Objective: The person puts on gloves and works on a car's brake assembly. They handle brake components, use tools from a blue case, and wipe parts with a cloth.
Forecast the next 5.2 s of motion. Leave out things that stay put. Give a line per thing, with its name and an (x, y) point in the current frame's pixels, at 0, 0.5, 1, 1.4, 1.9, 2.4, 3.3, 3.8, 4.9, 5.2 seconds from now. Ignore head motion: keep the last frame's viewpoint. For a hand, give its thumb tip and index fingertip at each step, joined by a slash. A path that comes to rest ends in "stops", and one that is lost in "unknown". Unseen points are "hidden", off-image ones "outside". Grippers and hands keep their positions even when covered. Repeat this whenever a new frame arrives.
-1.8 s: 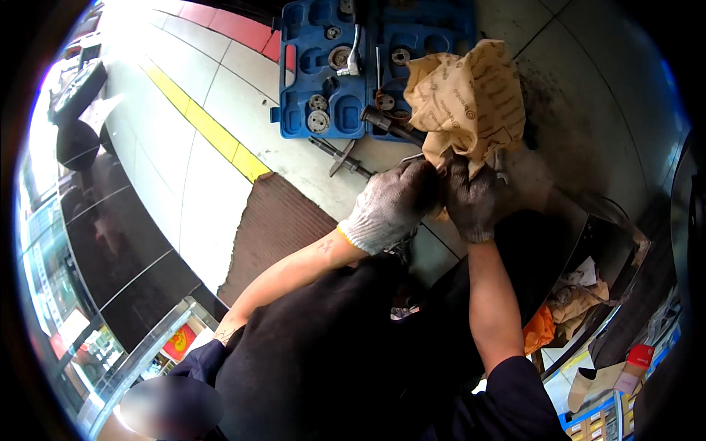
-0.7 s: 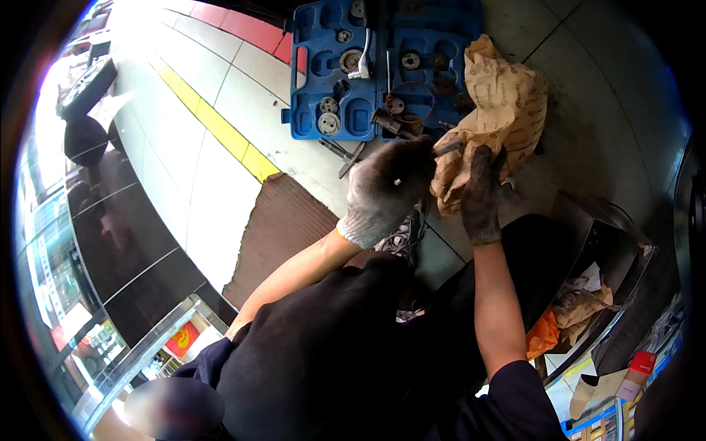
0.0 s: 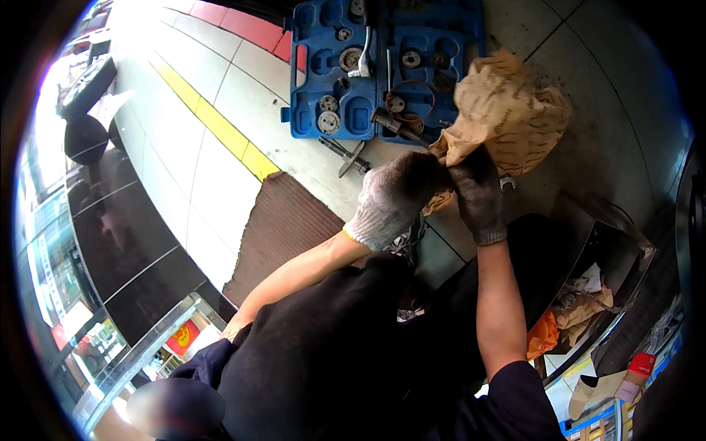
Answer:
crumpled brown printed paper: (503, 115) (492, 111) (513, 127) (497, 117) (507, 110) (503, 111) (500, 117) (499, 120) (505, 130) (501, 117)
small metal brake clip: (448, 156) (451, 163) (453, 167) (455, 170) (446, 160) (437, 151) hidden hidden (442, 162) (417, 165)
left hand: (439, 177)/(436, 169) (436, 182)/(434, 169) (432, 183)/(437, 168) (439, 181)/(438, 167) (424, 181)/(426, 164) (422, 171)/(421, 155) (433, 188)/(430, 175) (424, 179)/(425, 161) (427, 186)/(426, 181) (420, 193)/(419, 189)
right hand: (449, 164)/(450, 145) (466, 155)/(467, 140) (444, 171)/(453, 143) (483, 147)/(475, 133) (435, 177)/(433, 149) (450, 161)/(454, 132) (436, 171)/(443, 144) (440, 171)/(443, 139) (449, 159)/(456, 143) (427, 174)/(434, 148)

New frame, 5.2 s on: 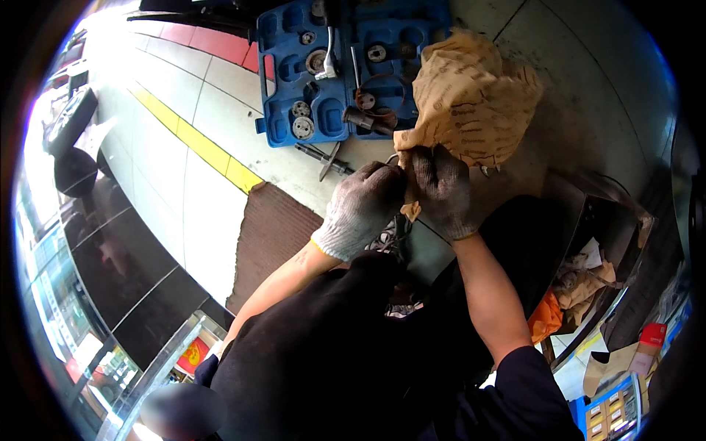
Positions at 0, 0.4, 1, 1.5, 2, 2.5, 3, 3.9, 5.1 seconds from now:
crumpled brown printed paper: (474, 99) (474, 110) (488, 115) (484, 113) (466, 101) (479, 110) (457, 106) (456, 96) (496, 166)
small metal brake clip: (393, 160) (401, 157) (414, 152) (410, 145) (412, 149) (414, 152) hidden hidden hidden
left hand: (399, 188)/(397, 184) (400, 176)/(396, 175) (401, 182)/(400, 174) (395, 170)/(395, 159) (407, 182)/(407, 175) (399, 167)/(399, 153) (416, 188)/(411, 175) (413, 181)/(406, 174) (399, 171)/(397, 157)
right hand: (404, 168)/(409, 141) (407, 167)/(406, 146) (432, 147)/(442, 121) (417, 162)/(423, 127) (406, 161)/(412, 141) (422, 157)/(430, 126) (403, 169)/(414, 149) (415, 169)/(418, 142) (429, 173)/(433, 147)

